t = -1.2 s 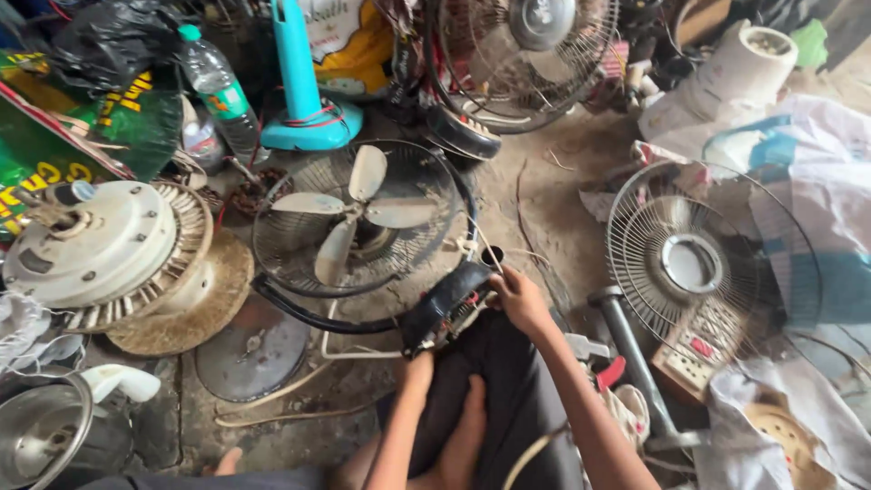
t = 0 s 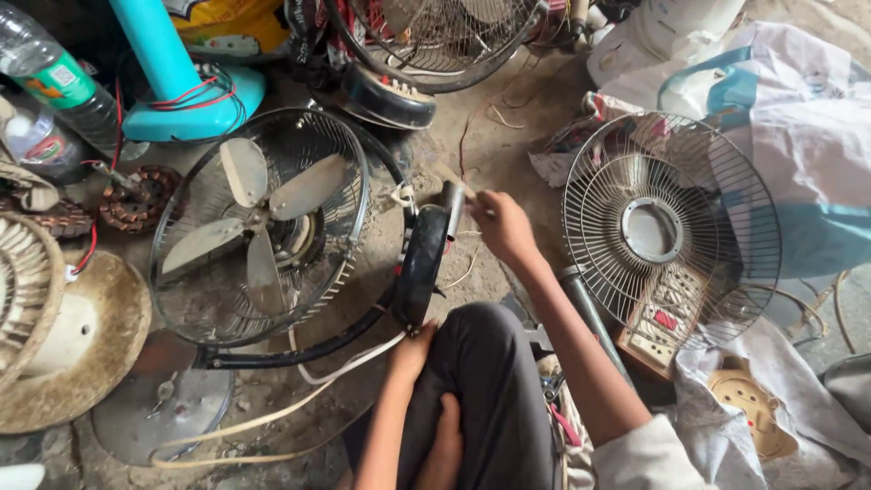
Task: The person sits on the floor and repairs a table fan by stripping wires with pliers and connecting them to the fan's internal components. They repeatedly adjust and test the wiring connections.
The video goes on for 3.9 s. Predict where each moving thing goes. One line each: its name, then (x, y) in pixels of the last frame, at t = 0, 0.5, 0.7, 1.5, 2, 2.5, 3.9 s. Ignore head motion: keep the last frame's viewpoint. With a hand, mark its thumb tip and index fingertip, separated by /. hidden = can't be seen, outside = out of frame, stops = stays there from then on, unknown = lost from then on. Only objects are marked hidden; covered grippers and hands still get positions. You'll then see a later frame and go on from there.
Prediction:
detached round wire fan grille: (660, 229) (660, 229) (660, 229) (660, 229) (660, 229) (625, 128) (579, 124)
socket board with red switch: (664, 318) (664, 318) (664, 318) (684, 323) (681, 312) stops
beige electrical lead wire: hidden hidden hidden (614, 398) (580, 460) (578, 447) (603, 461)
left hand: (432, 321)/(420, 315) (446, 313)/(393, 264) (449, 283)/(411, 236) (473, 367)/(473, 350) (560, 389)/(581, 405) (558, 385)/(570, 392) (594, 387)/(602, 408)
right hand: (468, 208)/(471, 202) (819, 418)/(786, 398) outside/(792, 389) (713, 379)/(661, 390) (653, 368)/(640, 370) (601, 210)/(604, 206) (653, 362)/(643, 360)

